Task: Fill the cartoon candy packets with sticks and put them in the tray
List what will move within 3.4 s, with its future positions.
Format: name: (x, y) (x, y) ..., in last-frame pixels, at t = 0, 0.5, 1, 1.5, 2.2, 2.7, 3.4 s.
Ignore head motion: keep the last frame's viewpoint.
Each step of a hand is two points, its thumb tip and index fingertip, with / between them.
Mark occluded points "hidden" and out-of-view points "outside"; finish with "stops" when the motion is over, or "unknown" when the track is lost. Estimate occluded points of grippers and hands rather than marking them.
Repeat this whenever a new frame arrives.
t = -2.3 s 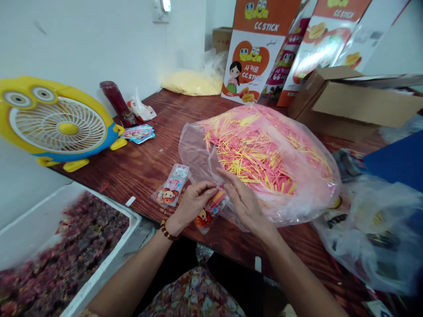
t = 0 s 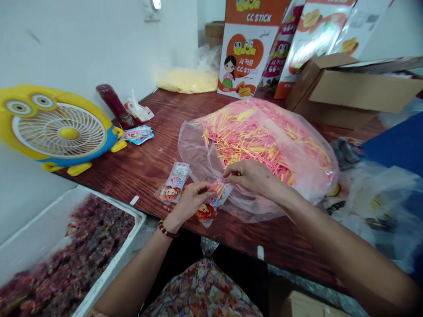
left hand: (219, 193)/(219, 194) (218, 193)/(219, 192) (220, 194)/(219, 194) (222, 192)/(221, 191) (220, 194)/(219, 190) (222, 194)/(221, 190) (208, 200)/(210, 190)
right hand: (225, 179)/(224, 180) (228, 182)/(226, 184) (224, 180)/(225, 183) (229, 171)/(229, 173) (229, 169)/(228, 171) (228, 171)/(228, 174) (229, 184)/(231, 187)

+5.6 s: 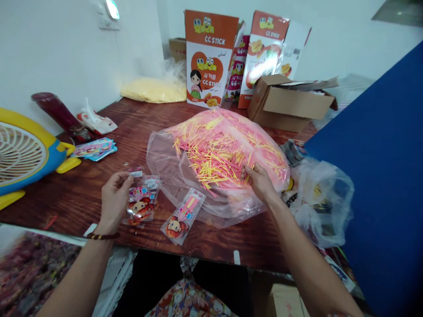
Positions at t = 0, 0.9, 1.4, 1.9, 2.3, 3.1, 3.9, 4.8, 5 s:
cartoon candy packet: (138, 198) (131, 204) (133, 206) (144, 225) (152, 235) (167, 227) (172, 208) (179, 216) (179, 217)
bunch of pink and yellow sticks: (247, 173) (174, 184) (172, 189) (180, 179) (178, 188) (194, 186) (182, 192) (188, 205) (189, 205)
left hand: (134, 177)/(135, 176) (134, 185)/(134, 184) (137, 187)/(136, 187) (160, 200)/(157, 203) (174, 204)/(171, 211) (180, 202)/(181, 207) (177, 188)/(182, 188) (174, 198)/(176, 191) (153, 191)/(152, 185)
right hand: (243, 168)/(246, 168) (170, 188)/(170, 188) (169, 192)/(167, 193) (172, 183)/(172, 183) (176, 192)/(182, 198) (194, 177)/(191, 177) (193, 190)/(193, 191) (220, 180)/(218, 183) (249, 174)/(247, 177)

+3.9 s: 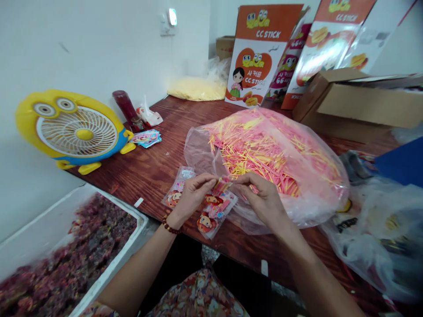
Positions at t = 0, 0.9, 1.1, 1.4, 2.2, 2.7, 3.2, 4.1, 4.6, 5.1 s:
cartoon candy packet: (214, 199) (217, 208) stops
cartoon candy packet: (178, 188) (178, 188) (178, 188) (178, 188) (178, 188) (184, 189) (181, 184) (176, 190) (189, 207) (197, 209)
bunch of pink and yellow sticks: (220, 187) (218, 201) (219, 201) (219, 201) (219, 201) (219, 201) (219, 201) hidden hidden hidden
bunch of pink and yellow sticks: hidden hidden hidden hidden hidden (292, 168) (279, 167) (204, 181) (217, 171) (226, 171)
left hand: (217, 182)/(220, 183) (207, 191)/(208, 185) (189, 181)/(188, 175) (182, 179)/(175, 171) (182, 179)/(176, 173) (179, 177)/(178, 174) (176, 172)/(174, 170) (183, 178)/(181, 179) (200, 187)/(197, 189) (205, 193)/(205, 198)
right hand: (234, 187)/(233, 188) (256, 183)/(253, 185) (291, 183)/(287, 185) (289, 184)/(290, 185) (299, 172)/(296, 171) (290, 170)/(289, 174) (270, 167)/(279, 174) (201, 183)/(202, 187) (213, 175)/(213, 177) (222, 175)/(223, 178)

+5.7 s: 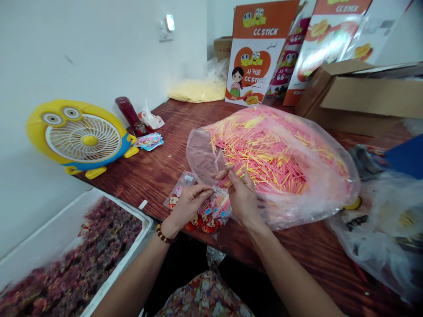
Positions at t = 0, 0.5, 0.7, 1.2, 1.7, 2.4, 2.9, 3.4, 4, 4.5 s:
cartoon candy packet: (204, 211) (207, 206) (204, 197) (203, 200) (206, 199) (206, 203) (206, 209) (214, 215) (216, 217) (216, 212)
bunch of pink and yellow sticks: (231, 177) (214, 190) (208, 184) (206, 185) (211, 183) (211, 188) (213, 195) (221, 201) (223, 202) (220, 199)
left hand: (212, 192)/(215, 195) (213, 186)/(214, 186) (209, 182)/(210, 181) (207, 179)/(211, 178) (218, 190)/(215, 188) (214, 194)/(214, 194) (214, 199)/(214, 203) (218, 203)/(219, 206) (222, 204)/(219, 207) (222, 206)/(219, 200)
right hand: (227, 171)/(224, 171) (221, 170)/(215, 172) (220, 174)/(217, 173) (216, 181)/(223, 184) (220, 179)/(226, 183) (224, 174)/(224, 179) (224, 176)/(230, 187) (235, 191)/(235, 196) (231, 185)/(232, 190) (247, 151)/(253, 155)

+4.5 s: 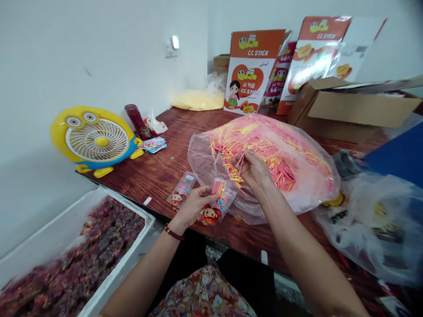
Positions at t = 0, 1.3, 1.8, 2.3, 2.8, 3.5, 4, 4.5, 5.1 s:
cartoon candy packet: (182, 191) (182, 191) (182, 191) (182, 191) (186, 185) (181, 188) (179, 189) (180, 187) (196, 201)
bunch of pink sticks: hidden hidden hidden hidden (287, 172) (226, 160) (208, 170) (209, 171) (216, 169)
left hand: (221, 197)/(218, 194) (210, 198)/(210, 188) (206, 191)/(206, 181) (188, 179)/(180, 173) (186, 178)/(182, 175) (184, 173)/(185, 175) (183, 174)/(184, 176) (183, 173)/(183, 175) (210, 183)/(207, 187)
right hand: (242, 151)/(247, 154) (277, 171)/(276, 176) (292, 174)/(292, 173) (293, 171)/(291, 172) (283, 169)/(284, 172) (222, 162)/(221, 162) (204, 172)/(204, 174) (204, 172)/(205, 174) (214, 172)/(217, 177)

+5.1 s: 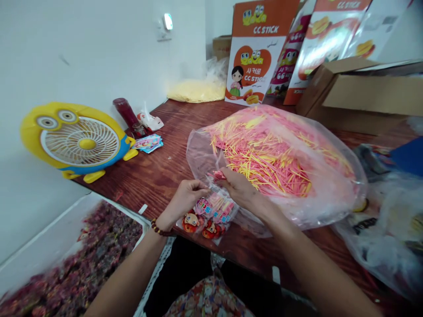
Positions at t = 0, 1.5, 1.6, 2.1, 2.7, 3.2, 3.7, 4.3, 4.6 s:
cartoon candy packet: (196, 212) (224, 220) (225, 219) (235, 211) (234, 209) (232, 211) (233, 207) (229, 208) (233, 209)
bunch of pink sticks: (219, 175) (257, 182) (256, 181) (252, 184) (245, 192) (240, 196) (239, 192) stops
left hand: (211, 192)/(208, 195) (231, 198)/(233, 203) (232, 198)/(234, 201) (243, 193)/(243, 195) (244, 190)/(242, 193) (241, 191)/(240, 193) (236, 188)/(236, 187) (232, 183)/(238, 183) (237, 192)/(238, 187)
right hand: (217, 179)/(221, 185) (250, 177)/(242, 180) (249, 178)/(240, 179) (257, 171)/(245, 171) (248, 170)/(242, 172) (248, 167)/(243, 166) (291, 144)/(285, 148) (249, 190)/(249, 194) (251, 184)/(251, 189)

